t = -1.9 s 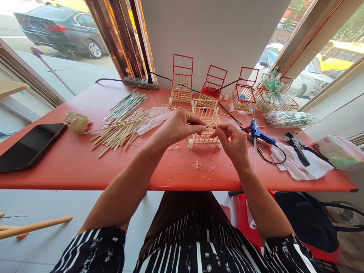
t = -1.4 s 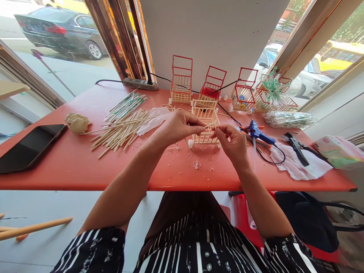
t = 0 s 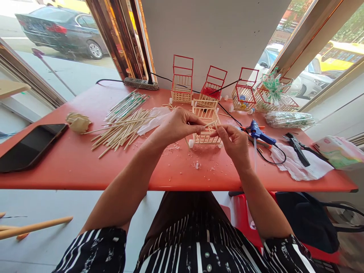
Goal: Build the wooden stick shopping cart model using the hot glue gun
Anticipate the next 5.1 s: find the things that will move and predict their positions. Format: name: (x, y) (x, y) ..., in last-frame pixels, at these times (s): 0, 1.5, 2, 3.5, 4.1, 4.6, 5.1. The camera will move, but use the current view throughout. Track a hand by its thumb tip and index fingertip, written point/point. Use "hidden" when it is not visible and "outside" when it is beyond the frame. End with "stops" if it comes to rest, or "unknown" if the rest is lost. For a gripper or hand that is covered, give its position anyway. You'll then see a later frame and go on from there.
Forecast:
left hand: (204, 128)/(207, 130) (204, 129)/(206, 130) (203, 129)/(206, 130) (203, 129)/(204, 129) (207, 135)/(201, 132) (206, 120)/(207, 126) (209, 132)/(208, 136)
right hand: (218, 126)/(213, 132) (217, 128)/(216, 135) (217, 126)/(214, 132) (224, 124)/(219, 125) (209, 132)/(208, 132) (213, 129)/(213, 133) (212, 131)/(212, 135)

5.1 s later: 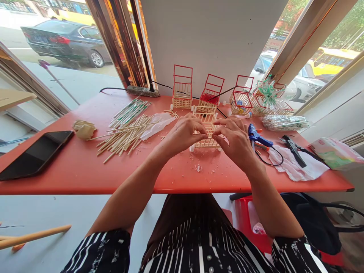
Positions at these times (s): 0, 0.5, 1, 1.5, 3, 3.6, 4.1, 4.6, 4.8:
small wooden stick handle frame: (209, 130) (214, 124) (215, 126) (215, 125) (218, 130) stops
left hand: (208, 136)/(208, 140) (206, 126)/(207, 121) (211, 131)/(207, 132) (213, 129)/(206, 121) (208, 130)/(208, 133) (208, 134)/(215, 129) (209, 135)/(218, 132) (208, 135)/(217, 135) (206, 133)/(216, 132)
right hand: (211, 135)/(212, 139) (223, 128)/(222, 132) (224, 128)/(222, 132) (222, 127)/(222, 131) (232, 129)/(230, 136) (220, 135)/(220, 140) (218, 134)/(218, 142) (218, 136)/(217, 143) (216, 134)/(216, 141)

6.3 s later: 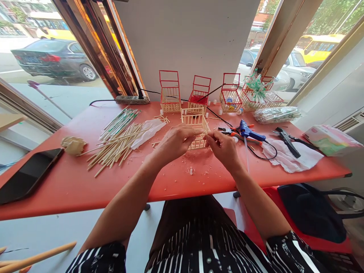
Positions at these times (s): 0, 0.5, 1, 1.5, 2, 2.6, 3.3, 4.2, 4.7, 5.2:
left hand: (195, 136)/(206, 134) (195, 135)/(205, 133) (196, 135)/(205, 134) (196, 135)/(204, 136) (195, 136)/(205, 136) (190, 129)/(196, 130) (194, 133)/(200, 133) (195, 134)/(202, 134) (195, 133)/(205, 134) (195, 134)/(205, 134)

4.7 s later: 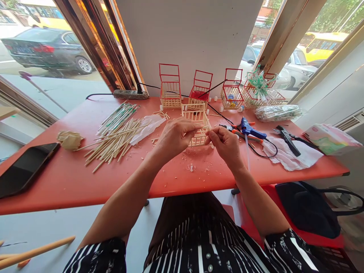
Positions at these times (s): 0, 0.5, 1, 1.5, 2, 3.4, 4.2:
small wooden stick handle frame: (205, 127) (205, 127) (206, 124) (202, 119) (201, 119) (205, 126) (204, 129)
left hand: (197, 130)/(206, 130) (197, 130)/(206, 131) (196, 128)/(203, 127) (195, 121)/(197, 120) (194, 121)/(196, 120) (199, 129)/(205, 127) (199, 131)/(207, 132)
right hand: (207, 130)/(207, 137) (207, 130)/(208, 137) (214, 126)/(207, 138) (226, 120)/(218, 144) (220, 123)/(224, 141) (209, 129)/(207, 135) (207, 131)/(205, 137)

